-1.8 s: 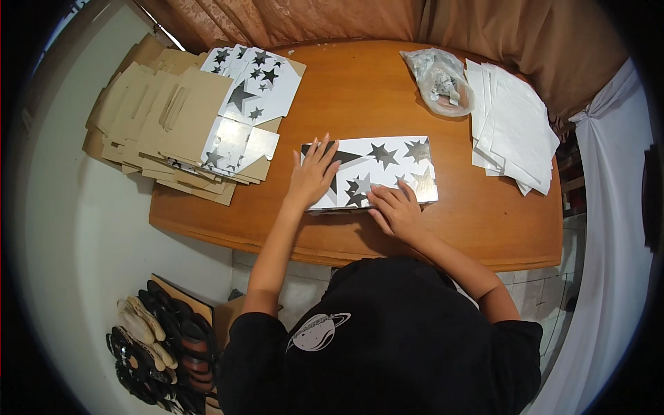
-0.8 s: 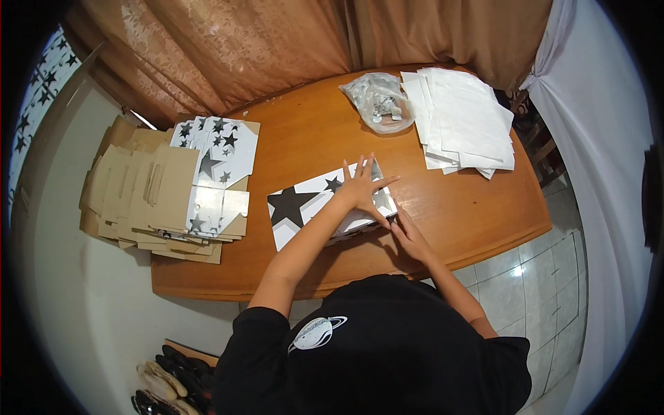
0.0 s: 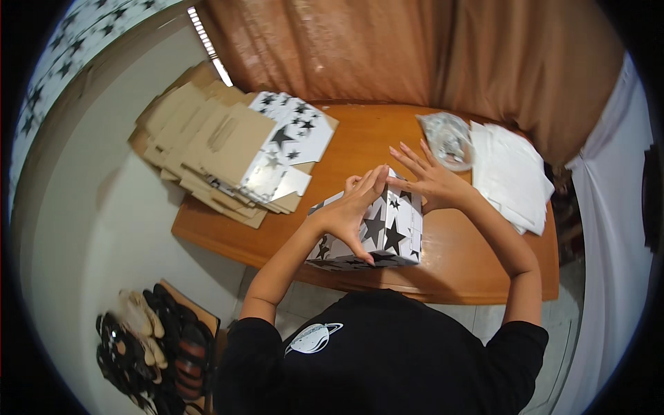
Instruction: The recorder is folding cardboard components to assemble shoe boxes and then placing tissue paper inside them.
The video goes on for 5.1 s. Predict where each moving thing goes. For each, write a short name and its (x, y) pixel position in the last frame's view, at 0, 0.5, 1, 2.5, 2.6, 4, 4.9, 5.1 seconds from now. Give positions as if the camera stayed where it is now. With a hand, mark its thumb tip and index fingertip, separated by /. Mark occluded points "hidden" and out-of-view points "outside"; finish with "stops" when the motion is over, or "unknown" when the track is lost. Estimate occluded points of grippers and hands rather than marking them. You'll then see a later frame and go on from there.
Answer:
white star-patterned shoe box: (368, 223) (205, 223) (47, 268) hidden hidden hidden hidden hidden
left hand: (368, 266)/(385, 168) (237, 276)/(229, 229) (136, 330)/(66, 339) unknown
right hand: (426, 215)/(384, 181) (291, 192)/(255, 174) (103, 223)/(92, 202) unknown

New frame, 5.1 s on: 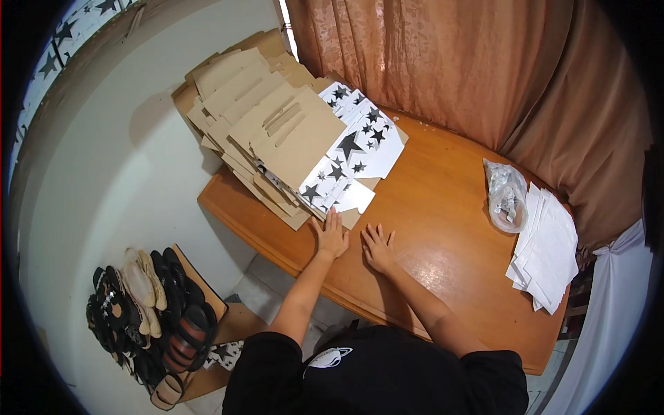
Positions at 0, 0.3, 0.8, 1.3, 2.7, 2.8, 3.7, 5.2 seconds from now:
white star-patterned shoe box: (327, 156) (357, 179) (397, 222) (404, 228) (414, 244) (413, 247) (417, 238) (417, 223)
left hand: (347, 233)/(337, 214) (380, 259)/(377, 238) (372, 251)/(366, 235) (374, 264)/(370, 244) (351, 251)/(345, 236) (350, 264)/(344, 248) (353, 237)/(357, 218) (361, 213)/(362, 204)
right hand: (365, 250)/(363, 233) (387, 244)/(389, 231) (394, 269)/(409, 250) (381, 262)/(403, 237) (451, 272)/(479, 248) (448, 267)/(470, 249) (464, 276)/(470, 252) (457, 251)/(464, 240)

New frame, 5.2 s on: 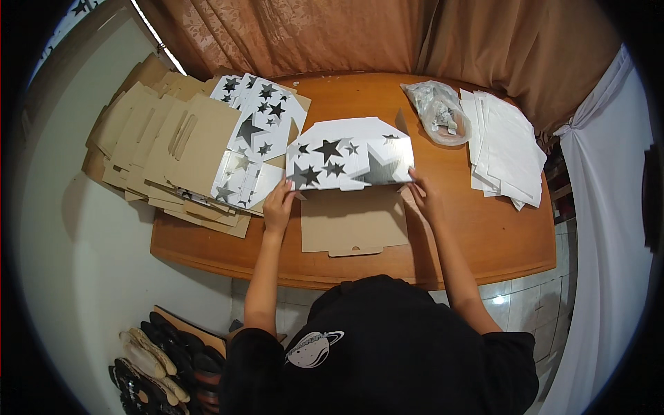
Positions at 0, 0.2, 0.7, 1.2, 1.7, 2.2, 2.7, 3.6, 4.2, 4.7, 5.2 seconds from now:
white star-patterned shoe box: (351, 176) (348, 184) (353, 193) (354, 196) (354, 204) (347, 204) (351, 208) stops
left hand: (294, 191)/(289, 183) (290, 222)/(285, 217) (313, 235)/(285, 214) (298, 226)/(298, 218) (311, 241)/(296, 220) (313, 243)/(283, 216) (314, 242)/(279, 218) (333, 237)/(327, 217) (372, 239)/(361, 195) (371, 239)/(359, 195) (326, 249)/(315, 218)
right hand: (408, 187)/(410, 173) (404, 214)/(409, 199) (406, 228)/(412, 209) (410, 214)/(413, 209) (405, 233)/(413, 210) (368, 176)/(378, 137) (381, 209)/(377, 187) (400, 238)/(394, 230) (374, 234)/(385, 205) (373, 234)/(384, 206) (402, 252)/(405, 218)

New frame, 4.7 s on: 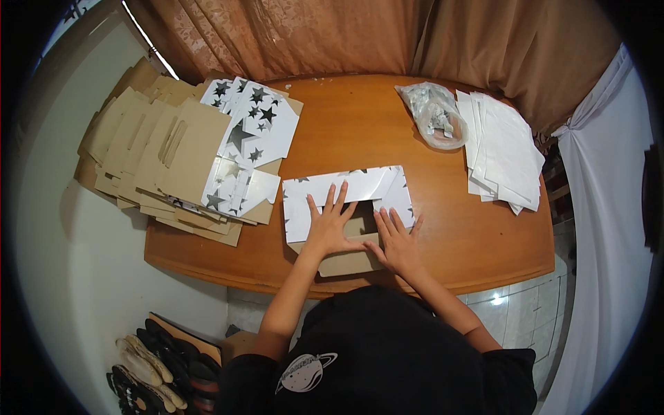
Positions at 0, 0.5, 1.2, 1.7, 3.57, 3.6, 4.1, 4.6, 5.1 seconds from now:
white star-patterned shoe box: (349, 213) (347, 214) (346, 206) (347, 205) (332, 188) (335, 187) (355, 201) (360, 204) (359, 216)
left hand: (366, 247)/(354, 202) (320, 258)/(309, 227) (302, 226)/(274, 214) (303, 225)/(276, 214) (331, 231)/(331, 164) (331, 230)/(338, 169) (359, 259)/(357, 227) (308, 204)/(290, 189) (306, 252)/(298, 209)
right hand: (368, 243)/(379, 214) (397, 261)/(400, 226) (399, 213)/(415, 187) (399, 212)/(421, 189) (369, 229)/(361, 191) (371, 233)/(357, 195) (404, 249)/(383, 231) (413, 140)/(423, 120) (425, 246)/(420, 220)

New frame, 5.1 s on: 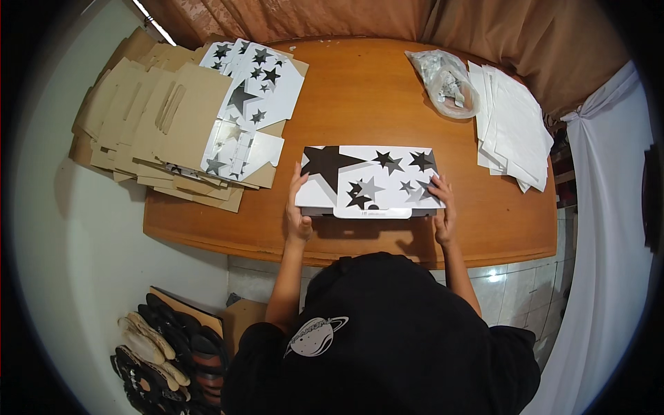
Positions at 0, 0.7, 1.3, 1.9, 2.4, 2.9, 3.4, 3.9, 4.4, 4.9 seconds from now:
white star-patterned shoe box: (368, 181) (367, 180) (368, 179) (368, 179) (369, 179) (369, 178) (367, 178) (373, 178) (394, 199) (414, 241)
left hand: (312, 218)/(303, 172) (339, 214)/(307, 185) (341, 218)/(329, 202) (359, 220)/(358, 213) (359, 218)/(359, 212) (346, 171)/(345, 149) (381, 209)/(372, 163) (415, 213)/(439, 159) (437, 237)/(465, 166) (437, 284)/(470, 201)
right hand: (435, 216)/(430, 188) (404, 217)/(415, 194) (406, 209)/(414, 194) (374, 219)/(371, 206) (374, 215)/(372, 207) (352, 210)/(346, 188) (419, 200)/(429, 176) (436, 240)/(443, 216) (450, 211)/(446, 189) (466, 211)/(452, 192)

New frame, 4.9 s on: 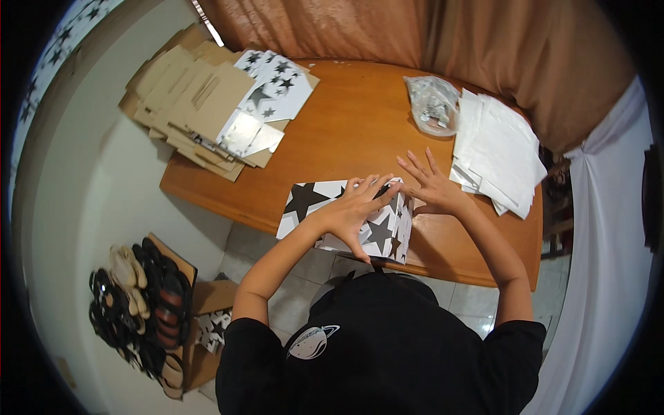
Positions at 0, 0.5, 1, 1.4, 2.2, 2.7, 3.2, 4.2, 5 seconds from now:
white star-patterned shoe box: (351, 218) (258, 212) (69, 228) hidden hidden hidden hidden hidden hidden
left hand: (365, 263)/(398, 185) (301, 261)/(294, 205) (166, 282)/(113, 302) unknown
right hand: (418, 213)/(391, 181) (339, 187)/(313, 168) (146, 219)/(104, 184) unknown

